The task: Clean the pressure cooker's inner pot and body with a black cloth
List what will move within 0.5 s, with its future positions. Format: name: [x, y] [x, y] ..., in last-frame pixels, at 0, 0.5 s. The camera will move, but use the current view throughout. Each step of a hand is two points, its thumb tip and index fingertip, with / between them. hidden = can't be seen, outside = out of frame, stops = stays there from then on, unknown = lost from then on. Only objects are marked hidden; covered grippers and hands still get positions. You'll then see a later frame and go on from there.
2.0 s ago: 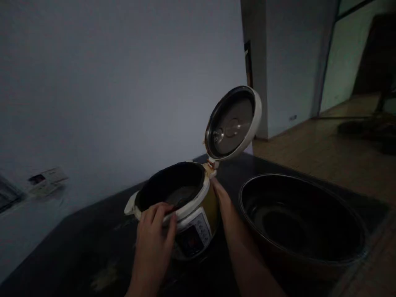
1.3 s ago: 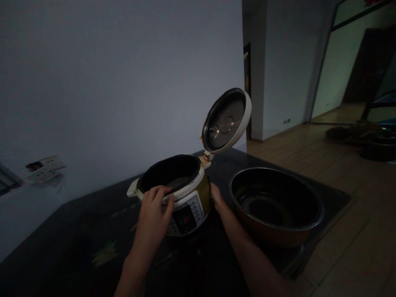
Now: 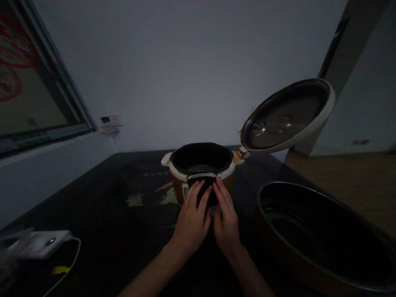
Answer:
black cloth: [204, 186] [173, 178]
left hand: [206, 208]/[212, 187] [179, 187]/[169, 172]
right hand: [217, 206]/[213, 185] [218, 196]/[206, 182]

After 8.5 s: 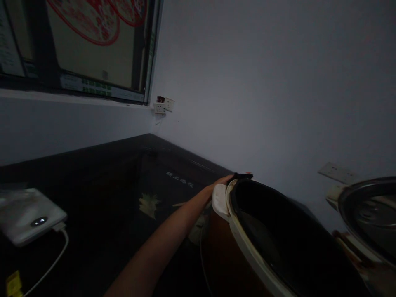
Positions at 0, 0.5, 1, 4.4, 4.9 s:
black cloth: [242, 177] [228, 204] [208, 244] hidden hidden
white and brown pressure cooker lid: [372, 219] [372, 219] [372, 219] hidden [279, 182]
left hand: [241, 174]/[247, 177] [217, 198]/[224, 202] [214, 249]/[208, 225] unknown

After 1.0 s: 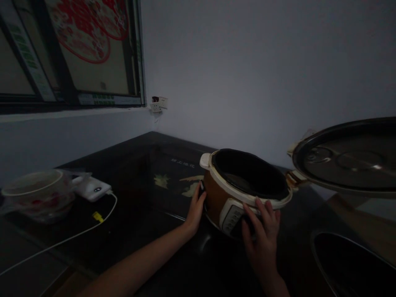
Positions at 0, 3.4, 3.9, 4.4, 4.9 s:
black cloth: [202, 191] hidden hidden outside [289, 155]
white and brown pressure cooker lid: [350, 157] hidden [257, 147] [249, 156] [245, 157]

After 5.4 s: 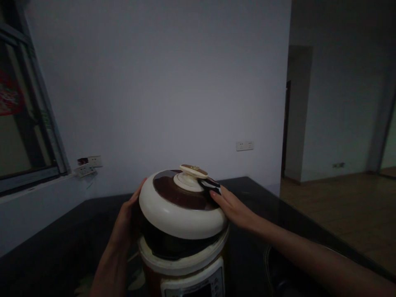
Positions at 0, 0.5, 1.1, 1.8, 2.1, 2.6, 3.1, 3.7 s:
black cloth: [211, 186] [218, 179] [210, 179] [211, 196] [212, 182] [212, 189] [173, 197] [184, 194]
right hand: [209, 192]/[201, 182] [217, 165]/[207, 179] [207, 173]/[198, 171] [217, 206]/[204, 188] [209, 181]/[205, 175] [214, 193]/[207, 180] [160, 213]/[163, 185] [182, 218]/[176, 190]

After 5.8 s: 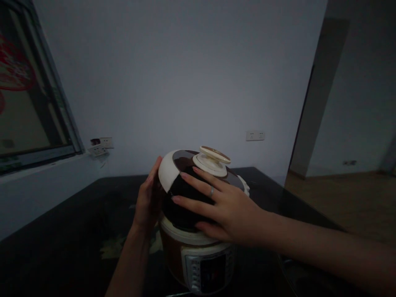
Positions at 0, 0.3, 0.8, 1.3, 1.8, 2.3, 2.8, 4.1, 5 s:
black cloth: [187, 202] [216, 204] [164, 187] [163, 170] [173, 192] [158, 169] [162, 168] [191, 150] [198, 151]
left hand: [155, 172]/[162, 158] [156, 172]/[163, 159] [147, 173]/[161, 162] [146, 170]/[151, 158] [145, 170]/[154, 159] [144, 170]/[154, 156] [161, 173]/[149, 160] stops
right hand: [197, 222]/[175, 201] [222, 233]/[202, 209] [161, 202]/[152, 181] [158, 164]/[153, 167] [175, 202]/[165, 201] [152, 165]/[147, 170] [157, 166]/[153, 169] [187, 153]/[189, 158] [200, 157]/[204, 159]

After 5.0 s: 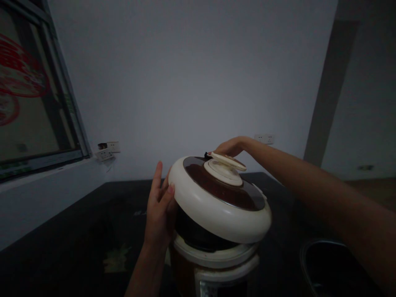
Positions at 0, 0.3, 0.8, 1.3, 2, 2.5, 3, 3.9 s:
black cloth: [209, 156] [212, 152] [245, 176] [227, 154] [247, 176] [244, 176] [237, 191] [184, 161]
right hand: [210, 162]/[215, 164] [218, 156]/[217, 163] [243, 174]/[231, 165] [234, 166]/[216, 158] [246, 178]/[233, 164] [247, 181]/[235, 169] [244, 203]/[221, 178] [171, 161]/[180, 168]

